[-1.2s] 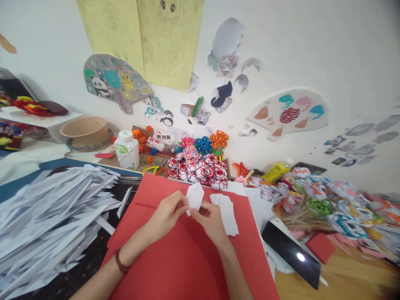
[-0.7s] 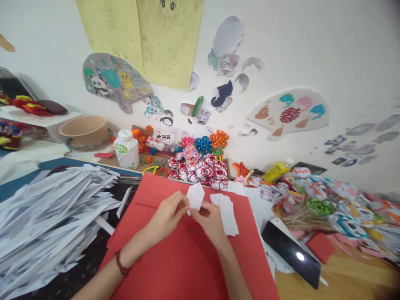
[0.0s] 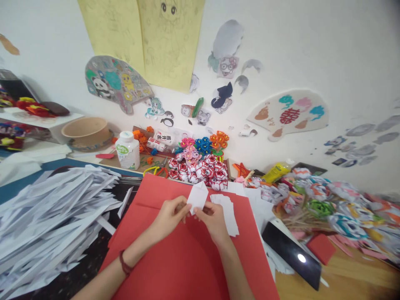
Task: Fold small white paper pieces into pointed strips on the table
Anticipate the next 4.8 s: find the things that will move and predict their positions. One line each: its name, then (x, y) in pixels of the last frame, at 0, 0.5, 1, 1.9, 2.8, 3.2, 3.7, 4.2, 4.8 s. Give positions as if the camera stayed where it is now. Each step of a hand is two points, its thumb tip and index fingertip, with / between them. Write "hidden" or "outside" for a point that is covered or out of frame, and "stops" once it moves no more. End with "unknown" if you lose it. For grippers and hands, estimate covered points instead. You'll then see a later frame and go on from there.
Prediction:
small white folded paper piece: (198, 197) (198, 197) (199, 196) (189, 215) (188, 216) stops
left hand: (191, 205)/(189, 213) (193, 207)/(189, 215) (194, 211)/(192, 217) (184, 211)/(180, 213) (184, 209)/(185, 209) (180, 210)/(186, 213) (181, 215)/(186, 214) (182, 218)/(181, 217) (180, 218)/(179, 220)
right hand: (195, 209)/(193, 209) (196, 207)/(192, 207) (197, 206)/(194, 205) (197, 211)/(197, 210) (196, 213)/(193, 212) (200, 215)/(194, 217) (198, 218)/(193, 215) (197, 218)/(192, 220) (199, 221)/(192, 223)

